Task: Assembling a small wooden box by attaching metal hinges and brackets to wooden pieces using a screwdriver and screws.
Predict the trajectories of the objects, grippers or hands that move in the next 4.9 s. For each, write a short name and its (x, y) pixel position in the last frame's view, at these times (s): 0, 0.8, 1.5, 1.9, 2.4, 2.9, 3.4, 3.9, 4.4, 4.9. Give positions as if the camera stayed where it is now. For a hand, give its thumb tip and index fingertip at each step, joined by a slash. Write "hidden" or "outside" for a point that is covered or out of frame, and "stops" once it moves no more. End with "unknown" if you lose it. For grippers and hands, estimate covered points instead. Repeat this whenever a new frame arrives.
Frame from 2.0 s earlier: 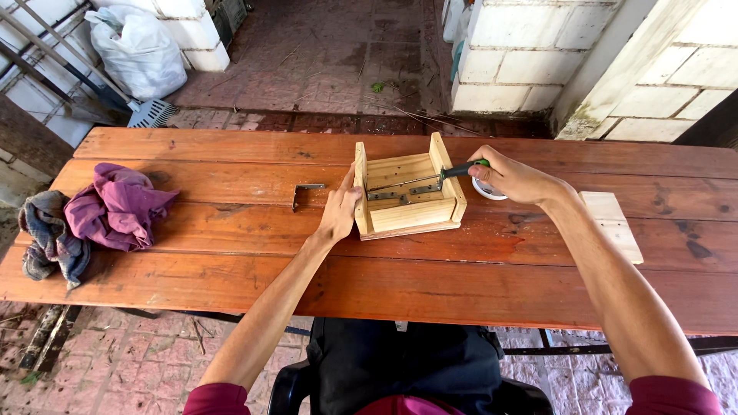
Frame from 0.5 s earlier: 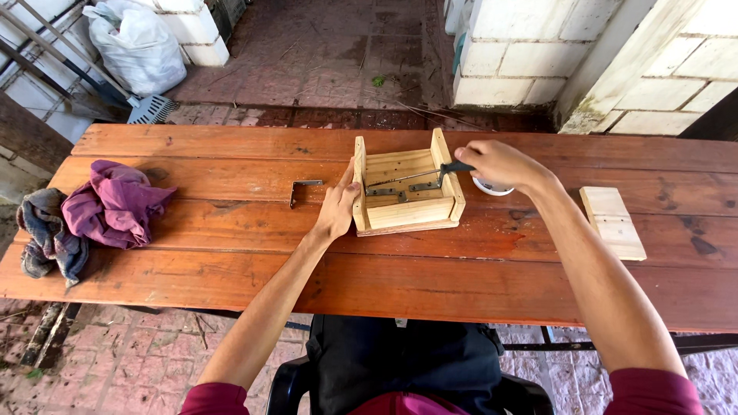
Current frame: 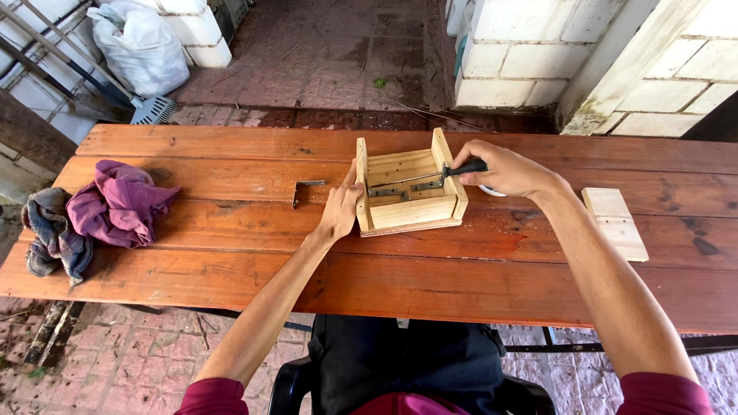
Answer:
screwdriver with black and green handle: (432, 175) (433, 171) (433, 172) (433, 172) (451, 170) (498, 228) (505, 220) stops
left hand: (359, 187)/(360, 161) (360, 187)/(362, 160) (362, 187)/(360, 160) (361, 188)/(361, 162) (359, 185)/(360, 159) (361, 187)/(360, 160) (362, 183)/(364, 158) (356, 171)/(358, 155) (360, 168)/(359, 143) (365, 165)/(362, 151)
right hand: (459, 184)/(457, 171) (468, 137)/(463, 163) (468, 166)/(459, 155) (465, 154)/(464, 159) (473, 181)/(471, 157) (506, 247)/(522, 244) (427, 180)/(428, 180) (375, 192)/(379, 192) (381, 188)/(381, 188) (382, 190)/(382, 190)

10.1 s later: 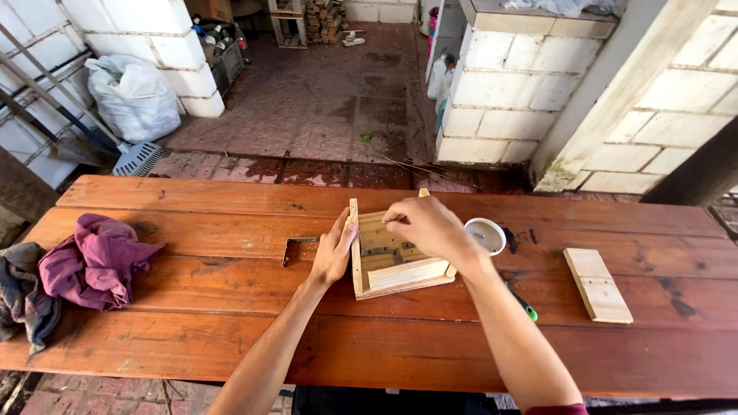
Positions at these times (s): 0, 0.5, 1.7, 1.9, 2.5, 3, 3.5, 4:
screwdriver with black and green handle: (521, 302) (521, 302) (505, 284) (516, 270) (439, 205) (394, 212) (401, 218) (440, 235)
small wooden side panel: (355, 246) (357, 248) (358, 248) (357, 248) (356, 246) (354, 246) (344, 248) (327, 228)
left hand: (354, 222)/(354, 207) (349, 223)/(350, 209) (369, 238)/(356, 214) (365, 238)/(353, 214) (362, 239)/(352, 213) (361, 238)/(351, 211) (339, 237)/(343, 226) (315, 220)/(318, 191)
right hand: (388, 234)/(383, 231) (491, 292)/(494, 282) (504, 309)/(510, 292) (523, 288)/(540, 270) (466, 184)/(486, 149) (409, 196)/(421, 166) (416, 197)/(428, 173) (458, 250)/(477, 239)

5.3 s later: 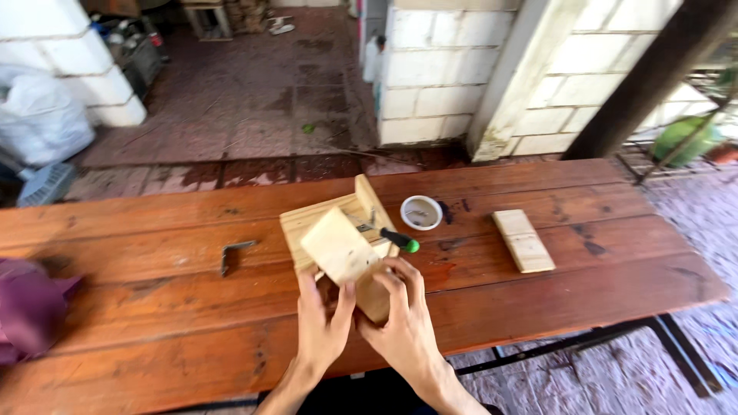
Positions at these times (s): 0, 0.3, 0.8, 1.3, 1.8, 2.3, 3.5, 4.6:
screwdriver with black and green handle: (382, 233) (382, 233) (382, 233) (382, 233) (382, 233) (382, 233) (382, 230) (387, 207)
small wooden side panel: (349, 261) (436, 276) (485, 260) (493, 246) (500, 238) (501, 248) stops
left hand: (350, 284)/(331, 261) (332, 312)/(334, 311) (331, 318)/(334, 319) (329, 317)/(333, 318) (329, 315)/(333, 318) (319, 300)/(320, 295) (312, 274)/(312, 260) (275, 260)/(269, 256)
right hand: (356, 306)/(377, 272) (431, 321)/(464, 279) (479, 292)/(499, 271) (485, 265)/(511, 241) (487, 252)/(514, 232) (439, 259)/(451, 233) (398, 238)/(401, 217) (375, 222)/(375, 209)

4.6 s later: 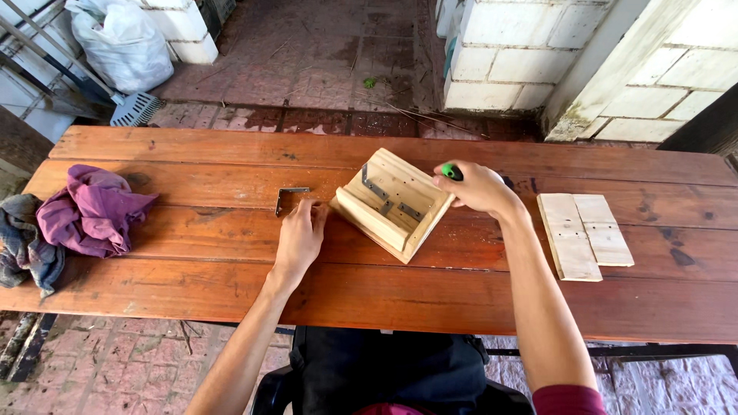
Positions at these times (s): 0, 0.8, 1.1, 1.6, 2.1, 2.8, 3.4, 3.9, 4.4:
screwdriver with black and green handle: (447, 172) (430, 217) (496, 155) (427, 189) (426, 194) (424, 197) (425, 190) (424, 196) (425, 187)
left hand: (326, 208)/(320, 204) (351, 186)/(348, 162) (354, 168)/(350, 152) (352, 171)/(354, 153) (351, 172)/(353, 153) (350, 172)/(356, 164) stops
right hand: (433, 185)/(434, 172) (414, 227)/(421, 213) (516, 123)/(524, 130) (445, 193)/(439, 184) (447, 191)/(436, 191) (431, 188)/(437, 213) (433, 200)/(432, 186) (435, 201)/(433, 200) (433, 196)/(442, 183)

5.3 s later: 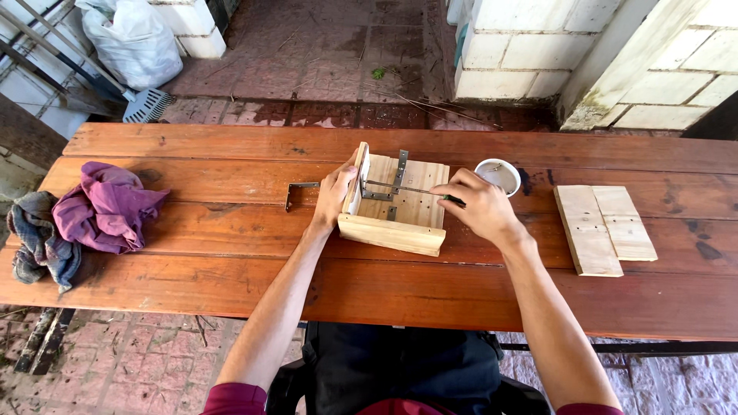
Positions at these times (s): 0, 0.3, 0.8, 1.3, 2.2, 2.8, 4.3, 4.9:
screwdriver with black and green handle: (434, 193) (429, 191) (466, 177) (468, 187) (472, 206) stops
right hand: (442, 200)/(436, 192) (436, 200)/(430, 191) (467, 194)/(468, 169) (420, 188)/(415, 178) (364, 181)/(367, 196) (363, 190)/(368, 184) (513, 155)/(506, 152) (499, 176)/(499, 174)

